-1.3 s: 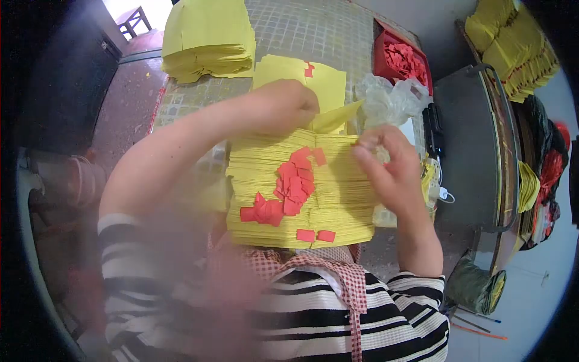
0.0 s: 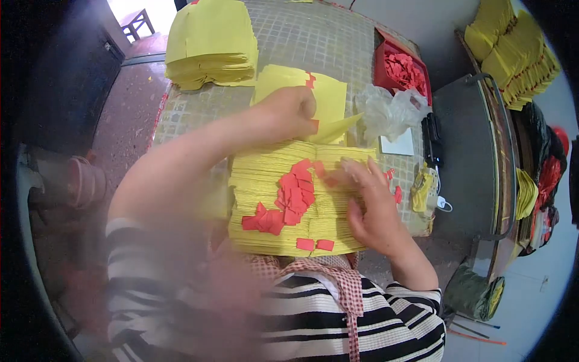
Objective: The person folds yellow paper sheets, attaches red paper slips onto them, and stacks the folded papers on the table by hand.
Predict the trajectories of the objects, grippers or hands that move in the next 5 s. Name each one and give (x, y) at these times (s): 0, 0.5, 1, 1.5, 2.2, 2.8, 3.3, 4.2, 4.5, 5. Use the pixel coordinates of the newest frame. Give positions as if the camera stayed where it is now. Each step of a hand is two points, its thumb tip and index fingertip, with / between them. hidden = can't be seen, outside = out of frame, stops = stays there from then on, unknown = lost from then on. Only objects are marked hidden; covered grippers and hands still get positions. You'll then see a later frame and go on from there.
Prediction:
yellow paper sheet: (324, 132) (320, 137) (314, 139) (293, 134) (303, 135) (301, 137) (304, 140) (319, 139) (301, 125) (278, 113)
small red paper slip: (314, 126) (312, 128) (311, 131) (309, 134) (316, 110) (321, 113) (323, 124) (320, 129) stops
left hand: (312, 129)/(303, 120) (314, 129)/(311, 123) (311, 134)/(300, 128) (271, 120)/(273, 105) (312, 120)/(305, 121) (318, 121)/(308, 121) (316, 133)/(314, 124) (326, 132)/(313, 128) (281, 109)/(283, 98) (265, 106)/(265, 105)
right hand: (356, 196)/(347, 162) (341, 127)/(340, 98) (334, 132)/(334, 107) (334, 130)/(330, 104) (333, 131)/(337, 110) (334, 134)/(338, 111) (335, 132)/(340, 110) (338, 135)/(342, 112) (339, 135)/(343, 112) (290, 116)/(301, 95)

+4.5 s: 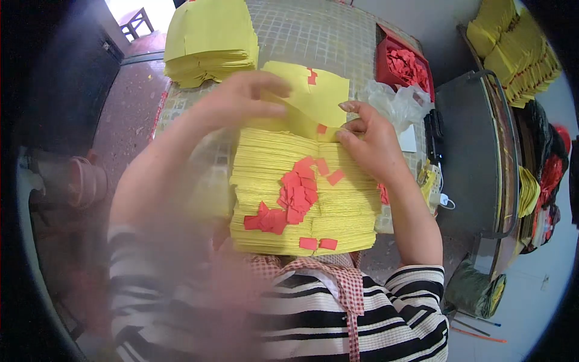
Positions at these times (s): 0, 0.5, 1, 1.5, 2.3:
yellow paper sheet: (303, 122) (280, 110) (278, 113) (298, 115) (298, 108)
small red paper slip: (321, 129) (321, 126) (321, 124) (321, 122) (313, 88)
left hand: (282, 106)/(285, 95) (267, 104)/(266, 102) (268, 103)/(271, 97) (269, 106)/(267, 101) (270, 79)/(269, 75)
right hand: (342, 132)/(345, 109) (292, 114)/(303, 92) (283, 113)/(287, 87) (335, 97)/(337, 76) (346, 111)/(353, 91)

